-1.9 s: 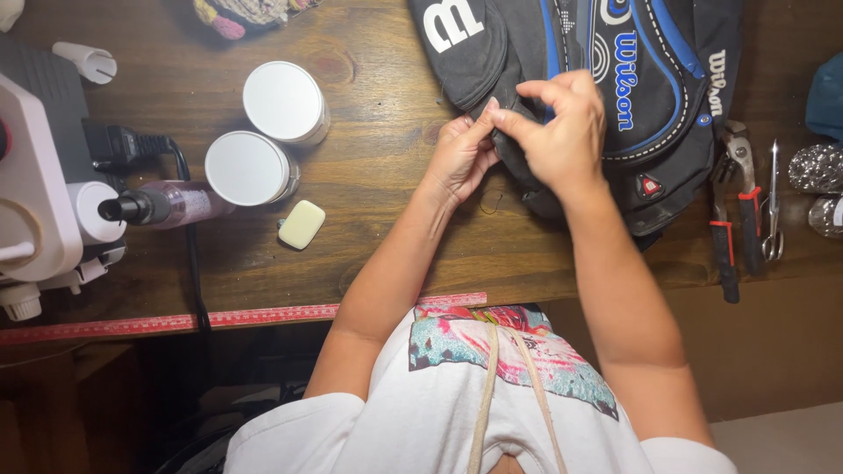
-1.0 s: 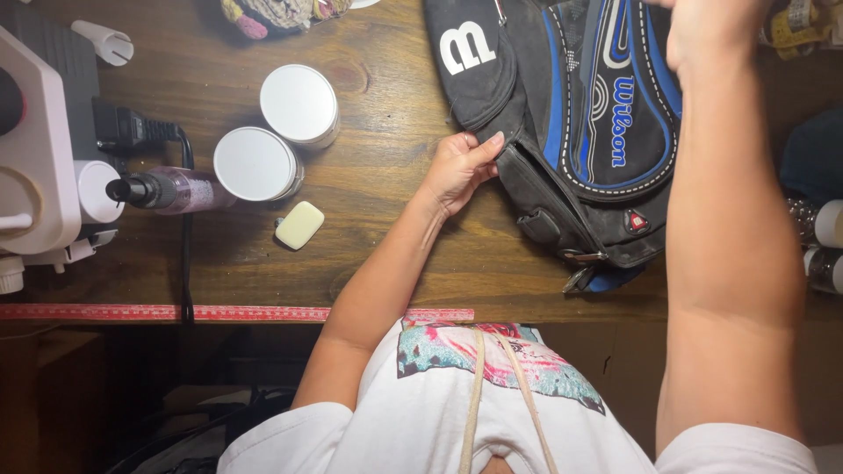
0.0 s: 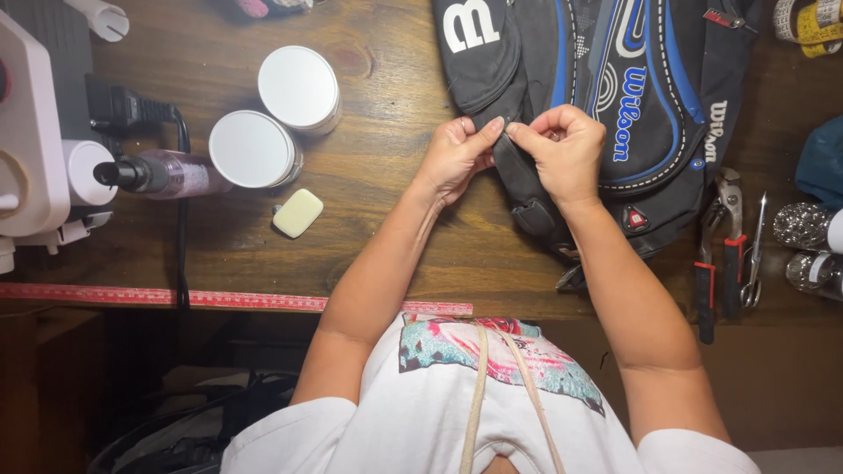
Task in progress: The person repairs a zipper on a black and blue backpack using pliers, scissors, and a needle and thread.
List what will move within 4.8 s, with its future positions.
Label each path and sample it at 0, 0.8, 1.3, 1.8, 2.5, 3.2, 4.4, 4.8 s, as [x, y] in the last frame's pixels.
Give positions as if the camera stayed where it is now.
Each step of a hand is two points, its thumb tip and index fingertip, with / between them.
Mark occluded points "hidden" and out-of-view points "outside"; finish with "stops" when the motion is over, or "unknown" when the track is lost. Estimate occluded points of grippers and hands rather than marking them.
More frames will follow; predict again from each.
sewing needle with dark thread: [508, 125] [527, 127] hidden hidden [521, 125] [521, 125] [515, 125] [533, 122]
left hand: [505, 118]/[505, 129] [507, 126]/[507, 137] [512, 133]/[510, 133] [518, 140]/[505, 132] [504, 115]/[505, 131] stops
right hand: [515, 123]/[529, 126] [541, 115]/[537, 125] [683, 14]/[670, 29] unknown

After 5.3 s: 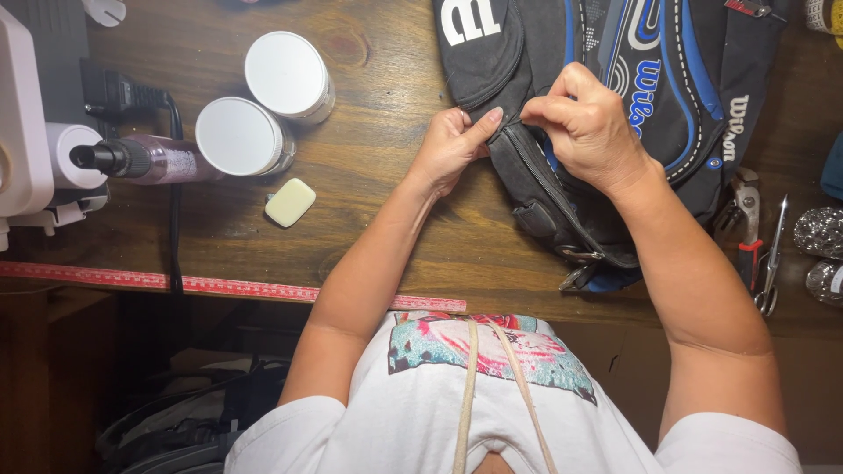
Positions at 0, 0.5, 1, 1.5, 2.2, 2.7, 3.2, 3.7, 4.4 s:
left hand: [502, 112]/[510, 123] [503, 114]/[510, 122] [505, 113]/[508, 123] [503, 117]/[499, 124] [500, 135]/[495, 125] stops
right hand: [530, 108]/[521, 113] [530, 108]/[523, 112] [535, 104]/[524, 115] [518, 118]/[519, 112] [682, 42]/[693, 41] [537, 123]/[538, 125] [534, 119]/[522, 125] [536, 119]/[524, 124] [519, 116]/[517, 112]

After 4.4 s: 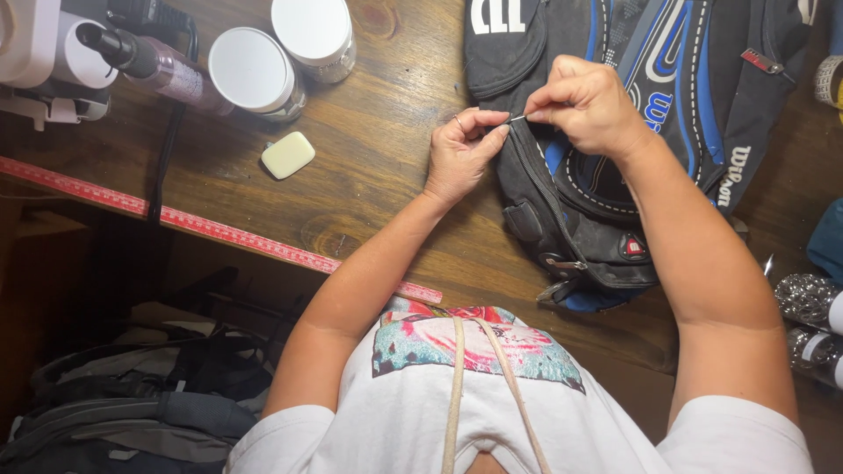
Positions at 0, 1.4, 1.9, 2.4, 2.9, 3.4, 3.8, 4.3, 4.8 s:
sewing needle with dark thread: [518, 118] [518, 116] [514, 113] [517, 114] [515, 116] [561, 85] [607, 55] [509, 117] [511, 118]
right hand: [526, 113]/[525, 108] [524, 116]/[526, 112] [517, 115]/[524, 108] [527, 110]/[527, 110] [529, 109]/[529, 111] [657, 11]/[666, 39] [630, 32]/[618, 44] [537, 111]/[522, 114] [533, 111]/[523, 115]

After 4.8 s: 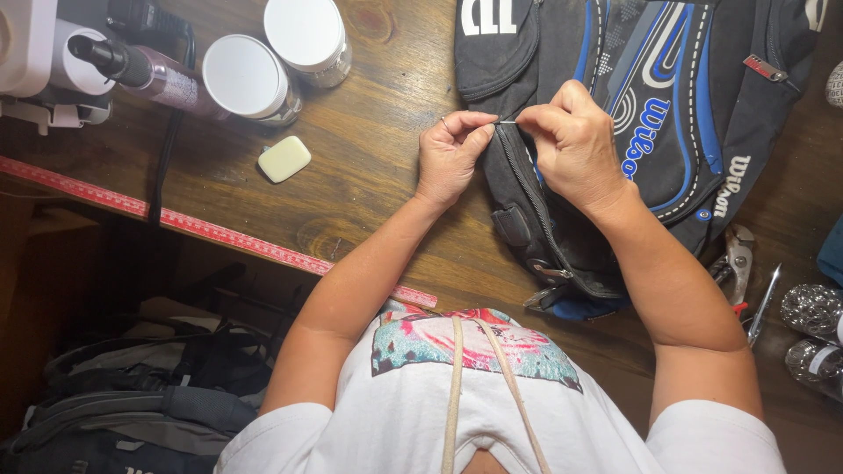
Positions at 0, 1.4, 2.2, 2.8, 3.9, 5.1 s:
left hand: [490, 127]/[492, 119] [495, 126]/[493, 115] [497, 128]/[495, 118] [499, 133]/[493, 120] [499, 139]/[495, 128] [503, 146]/[489, 114]
right hand: [530, 116]/[519, 119] [527, 117]/[531, 116] [508, 131]/[516, 121] [528, 137]/[560, 137] [524, 127]/[548, 120] [476, 133]/[487, 122]

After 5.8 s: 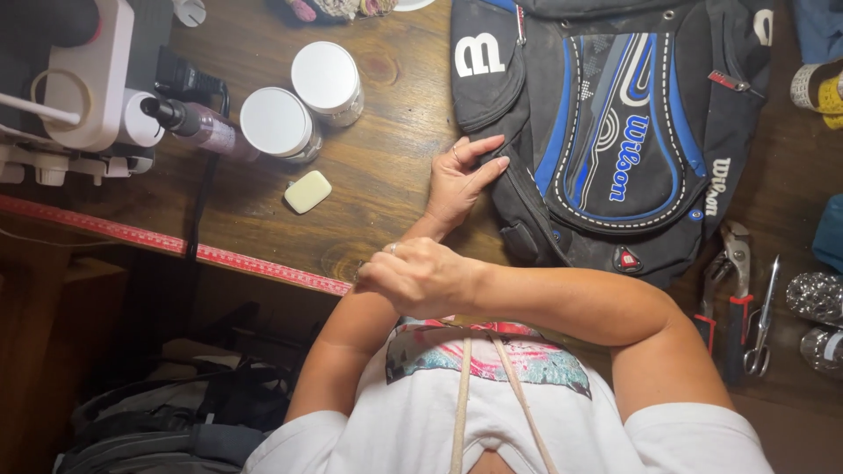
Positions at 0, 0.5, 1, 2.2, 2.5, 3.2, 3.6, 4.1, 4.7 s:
sewing needle with dark thread: hidden [576, 105] [595, 76] [493, 146] [495, 144] [496, 141] stops
right hand: [375, 280]/[360, 273] [585, 104]/[586, 105] [603, 62]/[612, 59] [526, 129]/[522, 142] [529, 131]/[522, 143] [538, 130]/[524, 143] [547, 133]/[530, 145] [516, 129]/[512, 133] [509, 134]/[508, 132]

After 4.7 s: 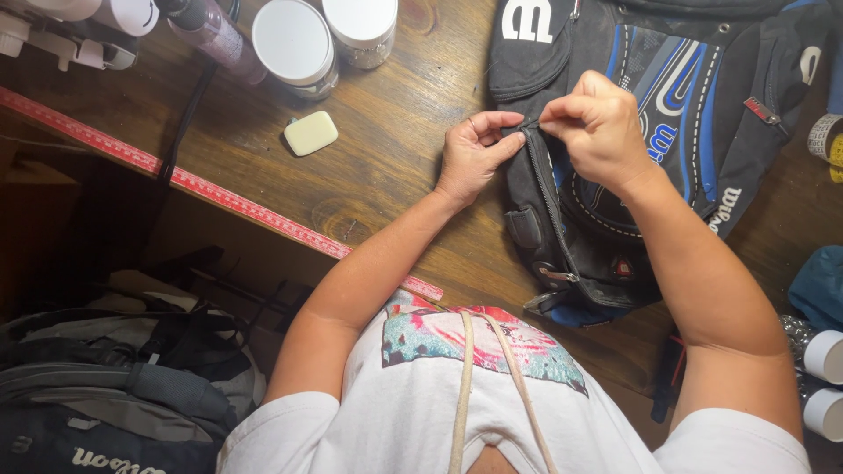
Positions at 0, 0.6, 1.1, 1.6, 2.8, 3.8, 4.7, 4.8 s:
sewing needle with dark thread: [532, 122] [524, 128] [521, 134] hidden hidden [489, 186] [524, 136] [524, 136]
left hand: [523, 137]/[519, 118] [521, 140]/[523, 118] [525, 144]/[526, 118] [517, 152]/[520, 118] [487, 110]/[522, 118] [524, 142]/[518, 118] [519, 148]/[518, 127] [518, 149]/[518, 128]
right hand: [543, 119]/[543, 116] [537, 130]/[542, 120] [542, 121]/[546, 121] [615, 305]/[630, 292] [459, 183]/[457, 178] [504, 198]/[486, 192] [529, 138]/[540, 133] [532, 139]/[541, 133]

